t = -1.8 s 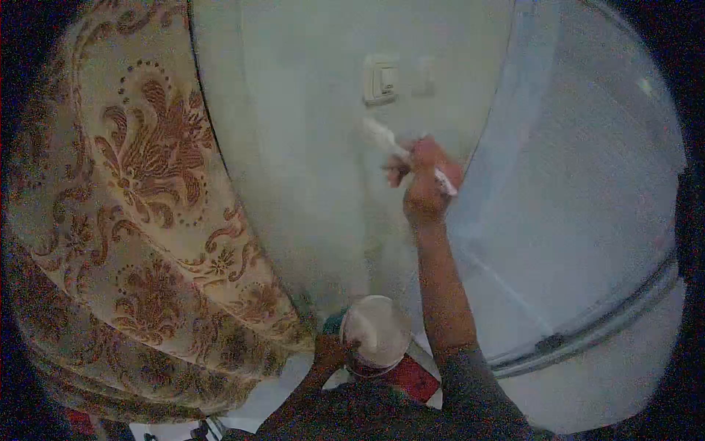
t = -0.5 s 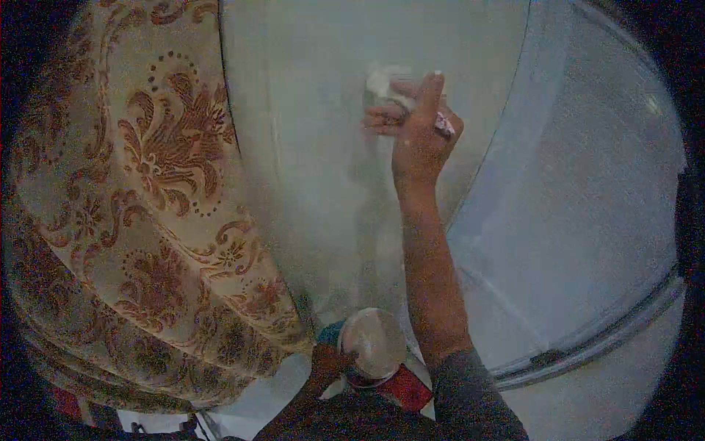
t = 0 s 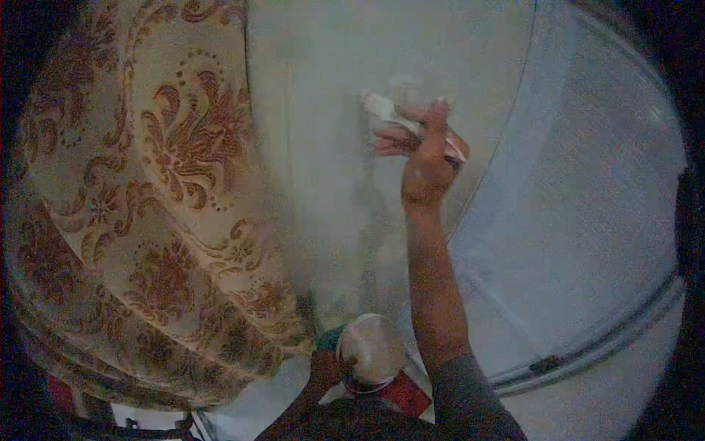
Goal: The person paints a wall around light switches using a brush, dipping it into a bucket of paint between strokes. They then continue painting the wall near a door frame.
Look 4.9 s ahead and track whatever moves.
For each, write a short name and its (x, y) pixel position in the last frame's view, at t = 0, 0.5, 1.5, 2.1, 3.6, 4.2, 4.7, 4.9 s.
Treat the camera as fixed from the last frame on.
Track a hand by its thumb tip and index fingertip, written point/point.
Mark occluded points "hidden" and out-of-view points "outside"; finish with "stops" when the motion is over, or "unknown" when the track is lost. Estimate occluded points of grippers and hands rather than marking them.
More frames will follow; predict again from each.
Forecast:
white paint brush: (412, 126) (368, 190) (374, 169) (411, 110) (374, 258) (389, 351) (377, 216) (372, 198)
small paint bucket: (368, 349) (350, 352) (341, 353) (337, 349) (332, 355) (350, 359) (355, 349) (346, 343)
left hand: (354, 362)/(337, 350) (340, 362)/(325, 339) (330, 361)/(315, 338) (325, 360)/(311, 342) (321, 359)/(308, 346) (336, 367)/(323, 349) (339, 355)/(325, 359) (333, 351)/(322, 356)
right hand: (441, 101)/(405, 104) (371, 184)/(367, 173) (372, 163)/(367, 155) (399, 110)/(391, 104) (371, 256)/(370, 252) (388, 344)/(382, 348) (375, 227)/(378, 212) (370, 207)/(374, 191)

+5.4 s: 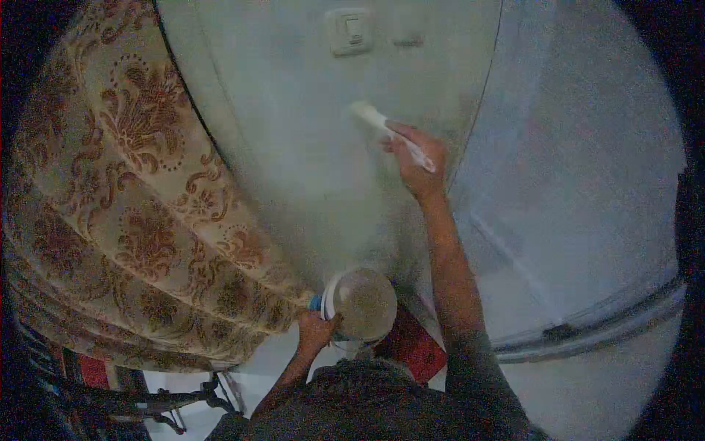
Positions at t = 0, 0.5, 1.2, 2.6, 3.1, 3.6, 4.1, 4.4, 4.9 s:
white paint brush: (393, 133) (372, 111) hidden (411, 106) (422, 122) (414, 116) (413, 110) (398, 133) (395, 146)
small paint bucket: (359, 304) (362, 300) (344, 283) (364, 268) (367, 272) (373, 280) (373, 281) (372, 280) (372, 294)
left hand: (340, 314)/(324, 322) (343, 310)/(327, 315) (325, 307)/(315, 298) (337, 283)/(332, 293) (342, 291)/(337, 300) (350, 296)/(344, 306) (350, 297)/(340, 307) (349, 292)/(341, 301) (345, 310)/(332, 318)
right hand: (392, 139)/(388, 125) (381, 137)/(379, 111) (351, 279)/(350, 272) (418, 121)/(422, 110) (425, 142)/(424, 122) (413, 138)/(413, 117) (413, 137)/(413, 116) (402, 145)/(402, 128) (397, 158)/(397, 140)

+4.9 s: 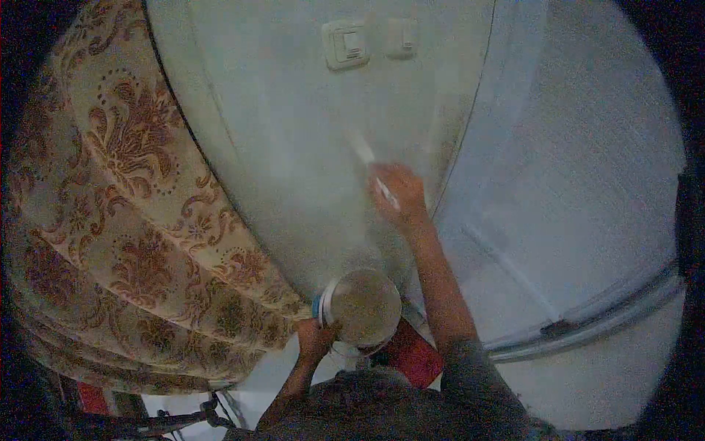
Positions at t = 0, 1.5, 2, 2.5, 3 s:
white paint brush: (373, 170) (579, 398) (611, 359) (595, 374) (582, 378)
small paint bucket: (360, 308) (496, 372) (509, 383) (500, 381) (497, 376)
left hand: (335, 324)/(323, 332) (477, 366)/(463, 361) (494, 377)/(478, 370) (485, 377)/(476, 363) (480, 364)/(470, 357)
right hand: (377, 180)/(375, 163) (571, 408)/(581, 398) (594, 375)/(610, 366) (578, 386)/(594, 378) (578, 382)/(583, 377)

